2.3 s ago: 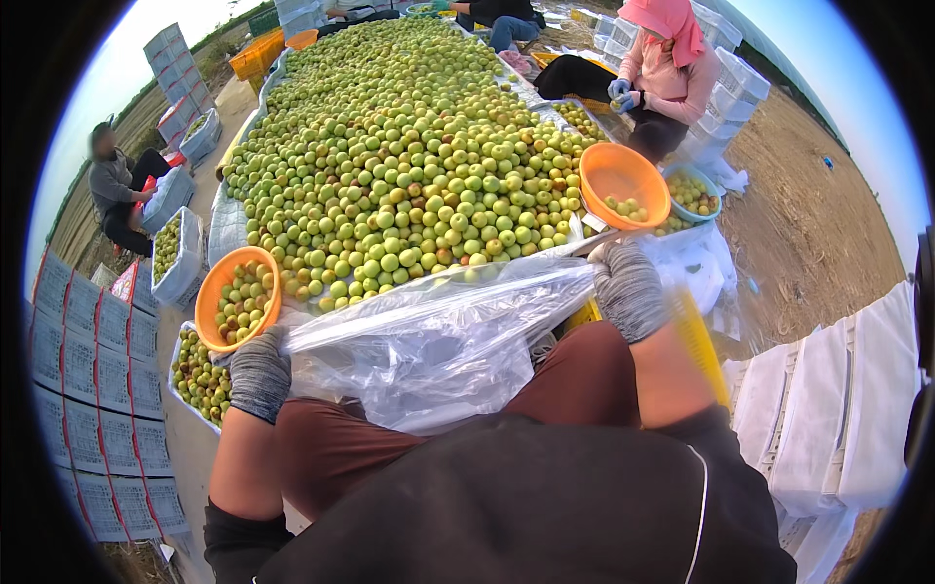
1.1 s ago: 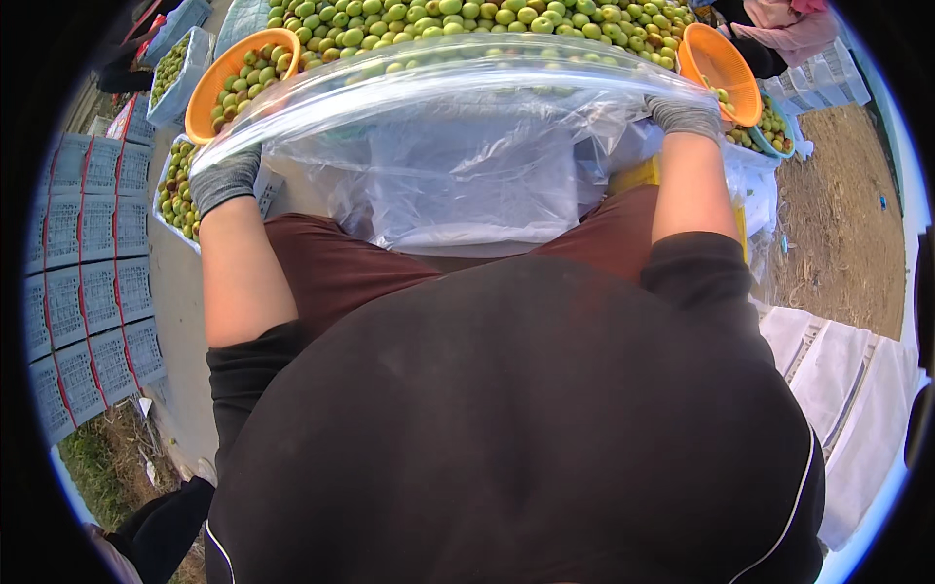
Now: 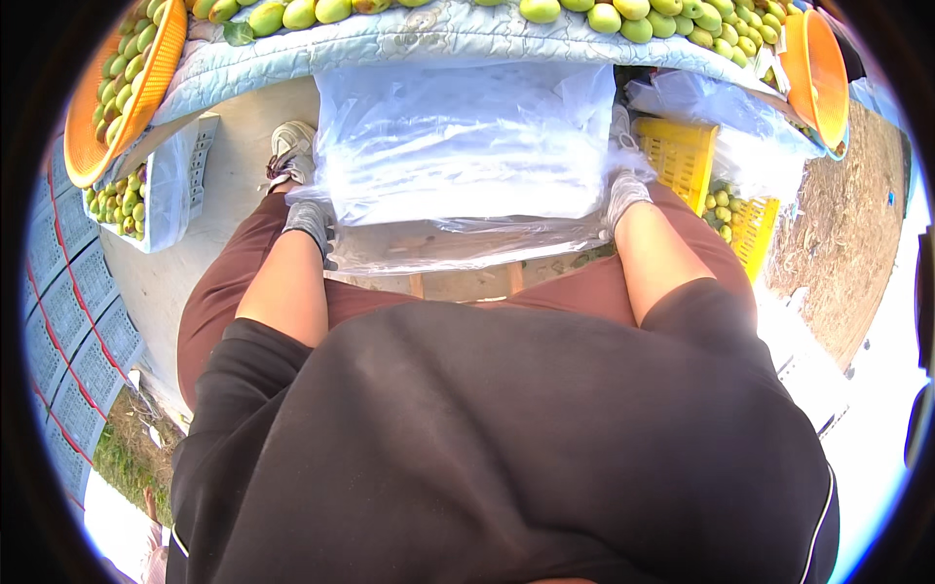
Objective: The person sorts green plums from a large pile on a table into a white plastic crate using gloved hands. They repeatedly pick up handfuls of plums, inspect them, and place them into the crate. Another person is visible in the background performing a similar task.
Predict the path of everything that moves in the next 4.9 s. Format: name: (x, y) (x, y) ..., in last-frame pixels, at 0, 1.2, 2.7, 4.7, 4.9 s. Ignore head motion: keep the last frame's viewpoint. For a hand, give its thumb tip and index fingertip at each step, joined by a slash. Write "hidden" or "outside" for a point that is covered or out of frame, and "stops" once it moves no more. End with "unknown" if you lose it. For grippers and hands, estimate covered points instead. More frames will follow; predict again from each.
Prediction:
clear plastic liner bag: (465, 182) (465, 214) (473, 207) (462, 111) (462, 111)
left hand: (349, 162)/(336, 156) (314, 90)/(307, 88) (421, 123)/(412, 111) (261, 0)/outside outside
right hand: (586, 141)/(594, 125) (546, 135)/(557, 130) (511, 128)/(527, 109) outside outside

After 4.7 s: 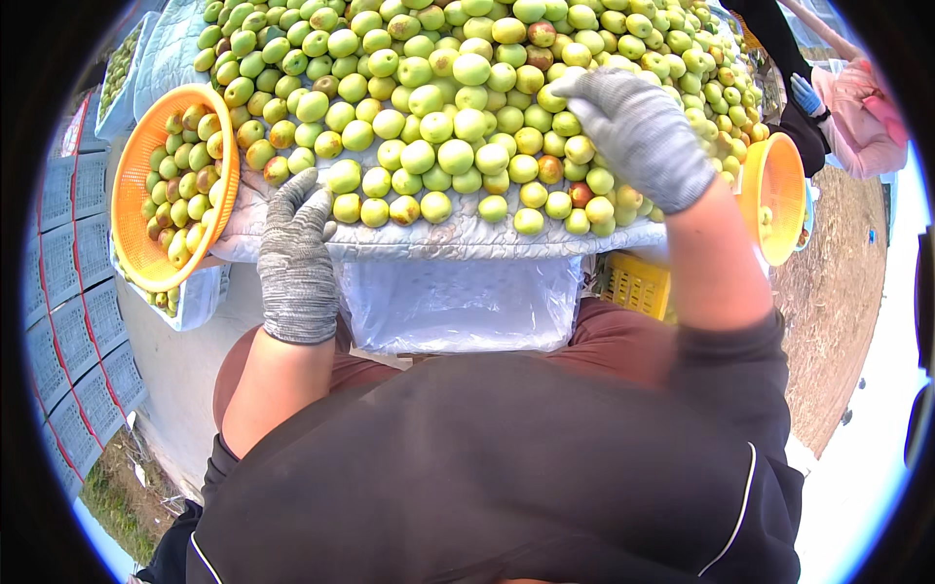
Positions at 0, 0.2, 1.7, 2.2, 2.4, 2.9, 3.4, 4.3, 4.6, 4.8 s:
left hand: (316, 191)/(309, 168) (315, 182)/(298, 153) (424, 187)/(413, 129) (442, 238)/(428, 172) (431, 266)/(417, 210) (445, 152)/(442, 126) (467, 193)/(461, 176) (449, 344)/(444, 319) (419, 330)/(411, 313) (380, 254)/(375, 244)
right hand: (586, 109)/(576, 94) (453, 72)/(454, 38) (595, 108)/(594, 88) (715, 221)/(718, 191) (566, 77)/(570, 61) (566, 27)/(578, 24) (734, 243)/(736, 225) (317, 193)/(327, 176) (681, 215)/(692, 213) (722, 251)/(725, 236)

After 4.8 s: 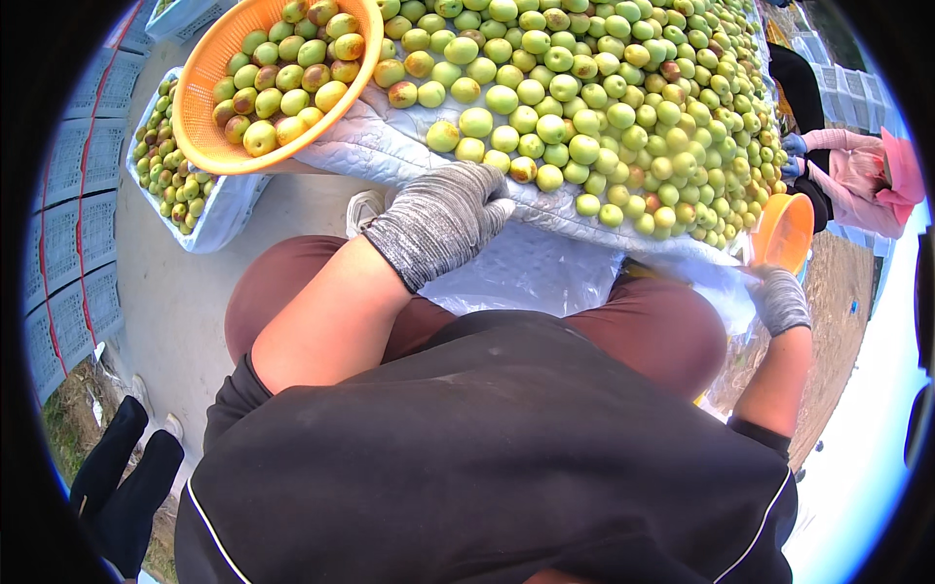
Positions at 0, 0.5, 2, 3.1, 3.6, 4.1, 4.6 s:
left hand: (499, 202)/(487, 193) (452, 149)/(449, 109) (470, 147)/(474, 100) (433, 109)/(422, 72) (440, 110)/(408, 70) (456, 113)/(464, 98) (480, 155)/(485, 149)
right hand: (744, 271)/(747, 261) (535, 189)/(531, 153) (636, 145)/(606, 138) (614, 94)/(609, 78) (576, 93)/(575, 66) (565, 100)/(555, 81) (513, 114)/(516, 108)

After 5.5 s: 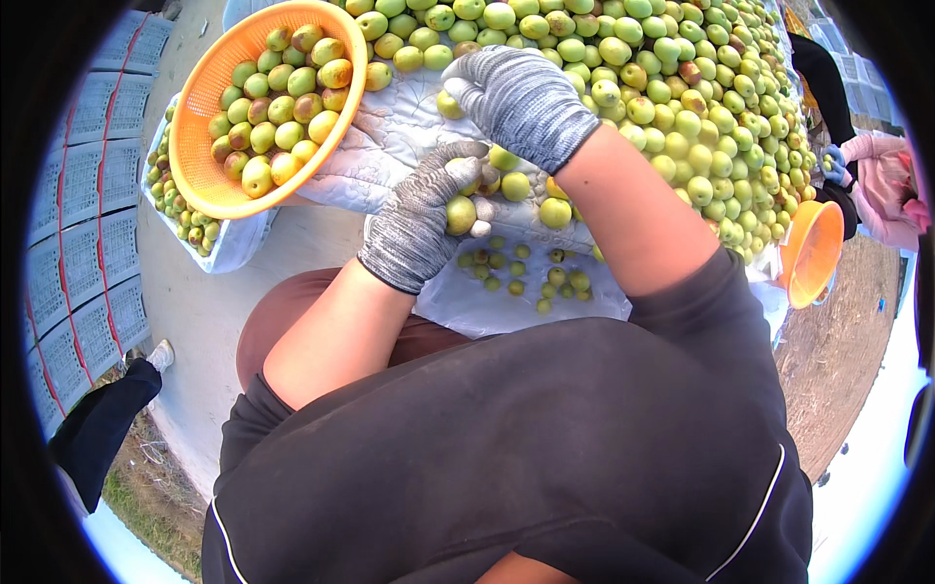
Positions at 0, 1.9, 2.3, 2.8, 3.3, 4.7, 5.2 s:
large green plum: hidden (719, 262) (656, 263) (658, 319) (663, 384) hidden hidden
yellow-green plum: hidden (734, 295) (714, 367) (733, 426) (763, 452) hidden hidden
left hand: (464, 158)/(488, 159) (446, 150)/(491, 135) (656, 288)/(667, 270) (661, 337)/(658, 317) (670, 394)/(663, 374) (296, 141)/(294, 111) (542, 97)/(547, 94)
right hand: (447, 94)/(452, 91) (695, 284)/(727, 241) (701, 394)/(713, 318) (707, 427)/(749, 413) (776, 454)/(759, 446) (683, 236)/(676, 204) (647, 175)/(636, 146)

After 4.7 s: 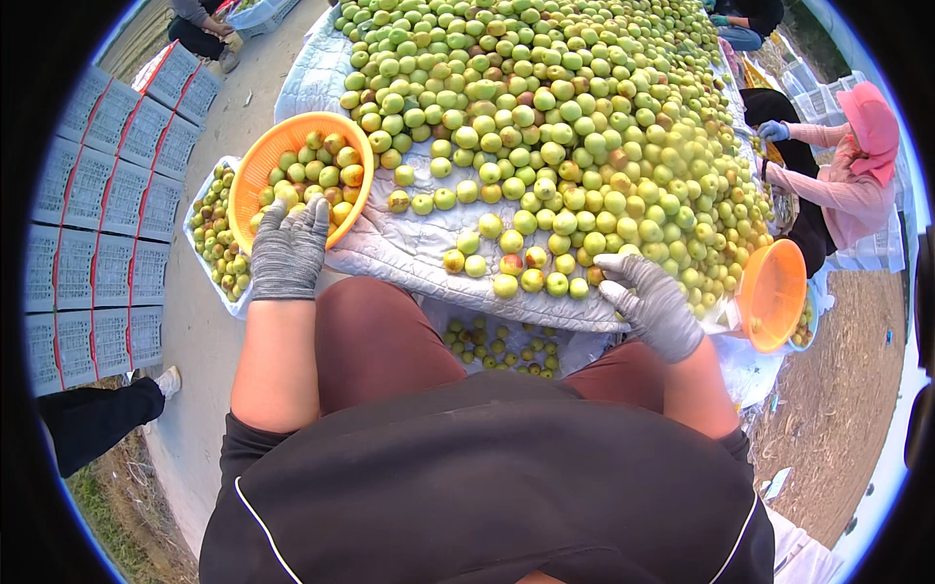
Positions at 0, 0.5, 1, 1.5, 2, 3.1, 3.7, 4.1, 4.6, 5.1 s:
handful of blemished yellow plums: hidden hidden hidden (490, 201) (465, 200) (449, 170) (461, 179) (499, 248) (496, 224) (484, 204)
left hand: (322, 220)/(323, 198) (490, 196)/(499, 194) (495, 193)/(508, 195) (493, 175)/(503, 178) (466, 170)/(473, 159) (411, 137)/(467, 131) (430, 139)/(479, 150) (517, 207)/(519, 234) (507, 187)/(518, 213) (475, 161)/(505, 193)
right hand: (607, 292)/(601, 268) (570, 247)/(564, 227) (613, 112)/(618, 103) (510, 82)/(513, 83) (494, 131)/(493, 126) (505, 34)/(506, 34) (522, 104)/(528, 90) (563, 123)/(566, 126) (602, 141)/(602, 123) (556, 108)/(553, 86)

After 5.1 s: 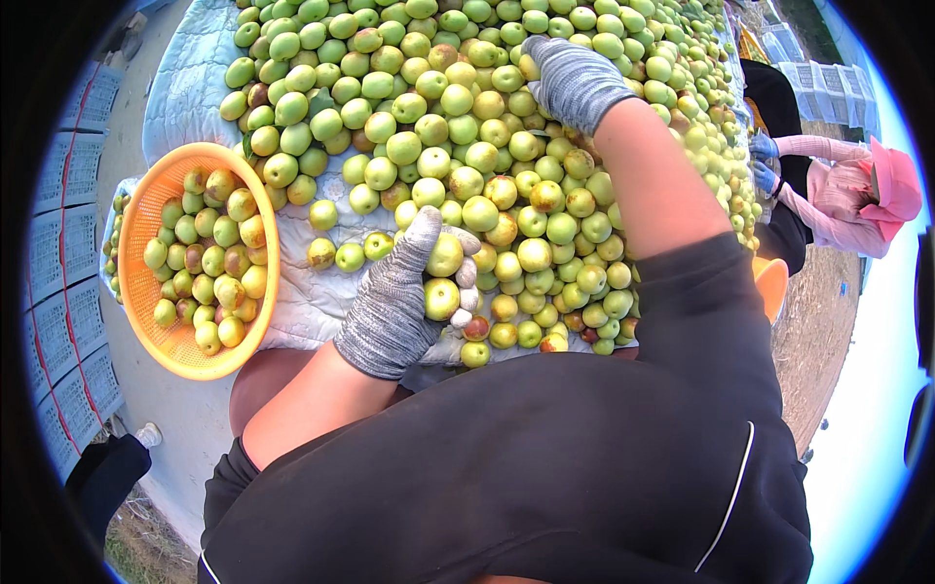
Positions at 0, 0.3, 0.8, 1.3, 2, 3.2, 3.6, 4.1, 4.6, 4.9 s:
handful of blemished yellow plums: (443, 274) (403, 231) (389, 294) (397, 312) (420, 304) (323, 336) hidden hidden hidden hidden
left hand: (424, 210)/(470, 248) (338, 179)/(441, 171) (320, 242)/(456, 225) (337, 240)/(448, 233) (381, 235)/(453, 247) (381, 349)/(363, 302) (235, 327)/(242, 279) (453, 333)/(469, 335) (463, 330)/(474, 334) (467, 327)/(480, 333)
right hand: (535, 85)/(533, 52) (460, 99)/(448, 66) (275, 80)/(283, 69) (507, 157)/(516, 130) (470, 62)/(464, 47) (651, 269)/(647, 253) (679, 292)/(681, 272) (517, 191)/(503, 177) (447, 216)/(439, 185) (400, 153)/(412, 142)

